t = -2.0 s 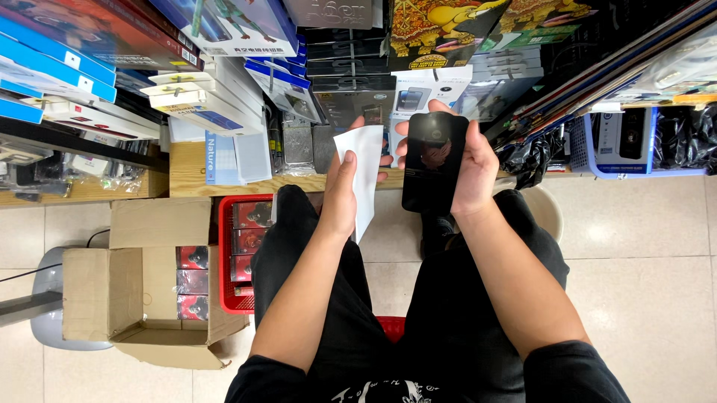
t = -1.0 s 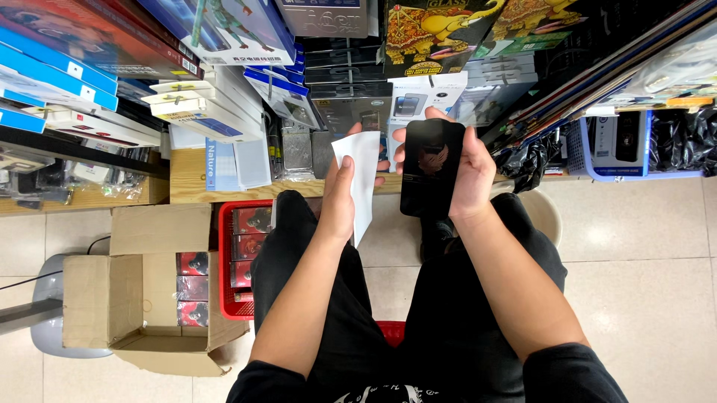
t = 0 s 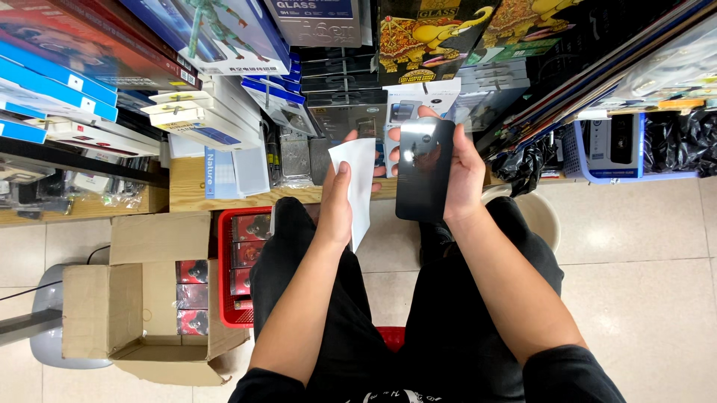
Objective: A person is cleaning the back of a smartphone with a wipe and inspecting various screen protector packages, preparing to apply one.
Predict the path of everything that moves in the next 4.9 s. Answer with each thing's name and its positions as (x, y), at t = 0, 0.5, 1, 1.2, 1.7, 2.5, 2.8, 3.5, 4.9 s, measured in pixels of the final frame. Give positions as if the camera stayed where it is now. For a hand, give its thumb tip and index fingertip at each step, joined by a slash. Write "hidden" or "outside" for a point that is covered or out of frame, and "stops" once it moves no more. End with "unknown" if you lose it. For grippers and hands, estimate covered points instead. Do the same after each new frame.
black glass screen protector: (425, 170) (431, 157) (453, 138) (443, 142) (398, 153) hidden hidden hidden hidden
white protective sleeve: (358, 188) (374, 180) (385, 177) (387, 177) (390, 175) (352, 163) (367, 166) (365, 165) (364, 185)
left hand: (343, 162)/(350, 133) (365, 169)/(371, 171) (384, 174)/(386, 166) (383, 179)/(390, 169) (386, 175)/(390, 171) (325, 152)/(312, 142) (355, 164)/(327, 165) (357, 171)/(330, 166) (359, 175)/(347, 174)
right hand: (461, 126)/(419, 108) (468, 121)/(450, 98) (507, 111)/(502, 99) (488, 116)/(494, 105) (409, 159)/(408, 127) (382, 182)/(384, 178) (397, 160)/(406, 156) (400, 158)/(407, 157) (380, 173)/(389, 163)

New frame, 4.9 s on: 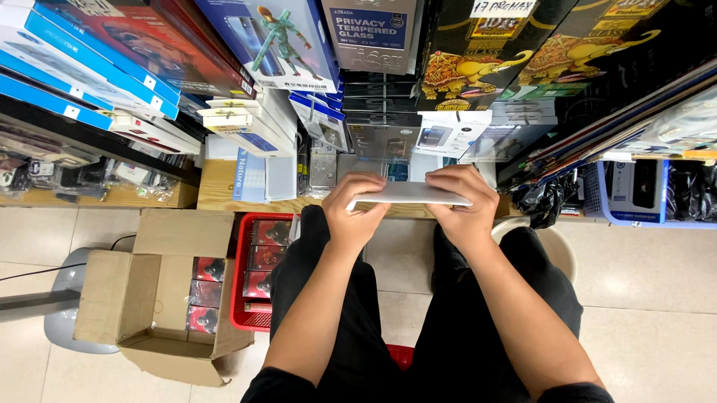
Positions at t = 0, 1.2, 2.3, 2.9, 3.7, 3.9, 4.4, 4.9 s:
white protective sleeve: (408, 196) (355, 170) (279, 171) (281, 179) stops
white protective sleeve: (425, 167) (425, 167) (425, 167) (428, 176) (434, 179) (442, 182) (406, 172) (376, 153)
left hand: (395, 190)/(385, 187) (347, 170)/(342, 159) (297, 177)/(268, 163) (262, 279)/(244, 266) (272, 281)/(325, 246) (306, 250)/(365, 234) (416, 170)/(410, 167) (382, 154)/(376, 159)
right hand: (415, 190)/(425, 181) (395, 211)/(391, 189) (400, 224)/(396, 207) (414, 195)/(445, 192) (446, 186)/(454, 193) (455, 195)/(456, 203) (436, 223)/(434, 204) (391, 194)/(386, 185)

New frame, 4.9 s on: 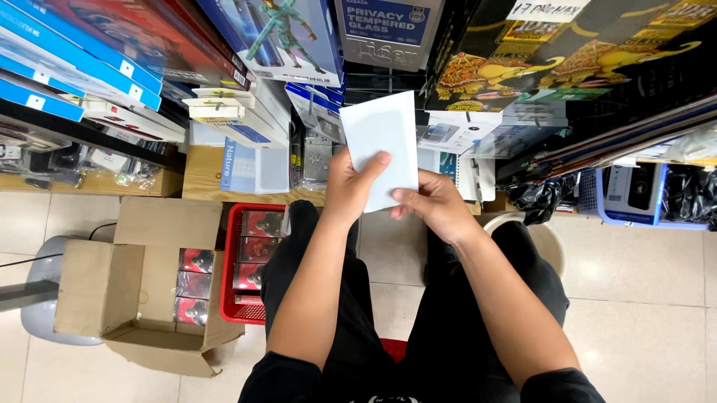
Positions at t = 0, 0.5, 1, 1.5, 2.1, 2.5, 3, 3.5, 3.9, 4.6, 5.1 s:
white protective sleeve: (382, 151) (402, 173) (399, 175) (387, 189) (439, 239) (449, 256) (451, 271) (424, 253) (413, 233) (393, 217) (343, 196)
black glass screen protector with eagle print: hidden hidden (398, 120) (390, 127) (474, 193) (491, 193) (503, 191) (448, 231) (434, 220) (413, 202) (366, 174)
left hand: (391, 156)/(384, 160) (406, 168)/(402, 173) (395, 165)/(390, 144) (391, 182)/(418, 157) (450, 232)/(482, 220) (450, 241)/(495, 243) (457, 231)/(508, 253) (427, 197)/(485, 231) (411, 183)/(465, 209) (391, 183)/(426, 171) (333, 157)/(380, 143)
right hand: (397, 195)/(390, 184) (397, 210)/(394, 197) (401, 202)/(398, 207) (418, 220)/(421, 193) (488, 175)/(491, 187) (545, 188)/(475, 151) (581, 153)/(524, 126) (492, 187)/(446, 173) (511, 202)/(465, 153) (429, 221)/(423, 168) (369, 266)/(355, 227)

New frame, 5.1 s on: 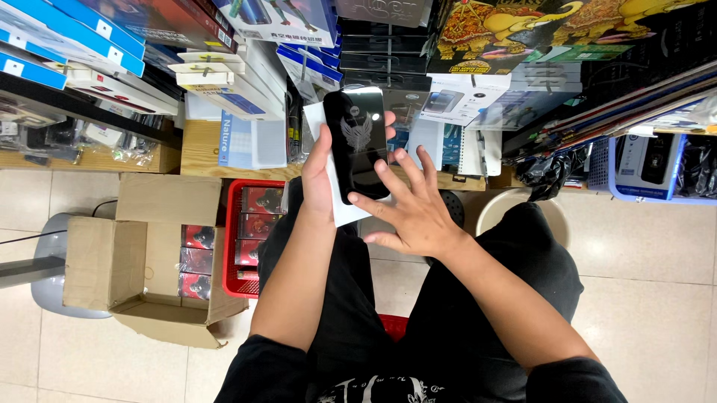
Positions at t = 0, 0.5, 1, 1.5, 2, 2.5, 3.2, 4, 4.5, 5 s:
white protective sleeve: (335, 168) (381, 189) (383, 192) (368, 180) (342, 168) (369, 180) (376, 190) (396, 203) (389, 195) (380, 183)
black glass screen protector with eagle print: (358, 144) (403, 174) (408, 175) (389, 162) (360, 144) (387, 161) (402, 172) (414, 184) (410, 179) (396, 171)
left hand: (324, 125)/(374, 111) (377, 151)/(422, 144) (388, 147)/(434, 153) (358, 134)/(412, 131) (328, 127)/(378, 112) (354, 139)/(403, 130) (371, 136)/(430, 138) (390, 158)/(422, 150) (402, 163)/(435, 150) (373, 134)/(411, 129)
right hand: (362, 241)/(347, 200) (426, 189)/(443, 129) (440, 184)/(448, 123) (378, 227)/(364, 180) (375, 247)/(354, 210) (406, 209)/(395, 159) (396, 239)/(374, 187) (407, 205)/(405, 142) (434, 189)/(439, 121) (440, 194)/(424, 134)

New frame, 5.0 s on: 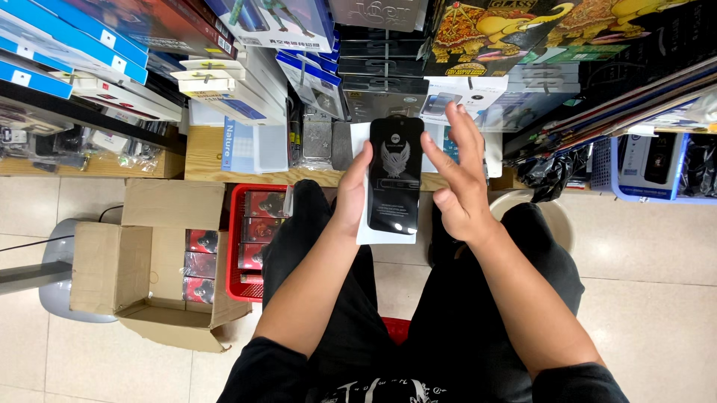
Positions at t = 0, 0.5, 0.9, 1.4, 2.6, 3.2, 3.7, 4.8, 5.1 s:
white protective sleeve: (379, 187) (352, 170) (339, 163) (348, 169) (365, 170) (407, 198) (415, 181) (375, 163) (380, 167)
black glass screen protector with eagle print: (394, 175) (363, 153) (347, 145) (364, 152) (376, 155) (421, 181) (434, 182) (473, 171) (470, 171)
left hand: (371, 138)/(409, 132) (334, 130)/(376, 119) (312, 123)/(316, 97) (321, 123)/(339, 107) (345, 126)/(343, 103) (418, 177)/(424, 136) (445, 206)/(414, 124) (398, 154)/(365, 109) (402, 156)/(372, 111)
right hand: (437, 197)/(421, 138) (415, 217)/(387, 167) (404, 226)/(383, 183) (388, 240)/(371, 201) (390, 247)/(373, 208) (439, 204)/(411, 164) (453, 178)/(434, 140) (534, 135)/(465, 109) (536, 136)/(443, 126)

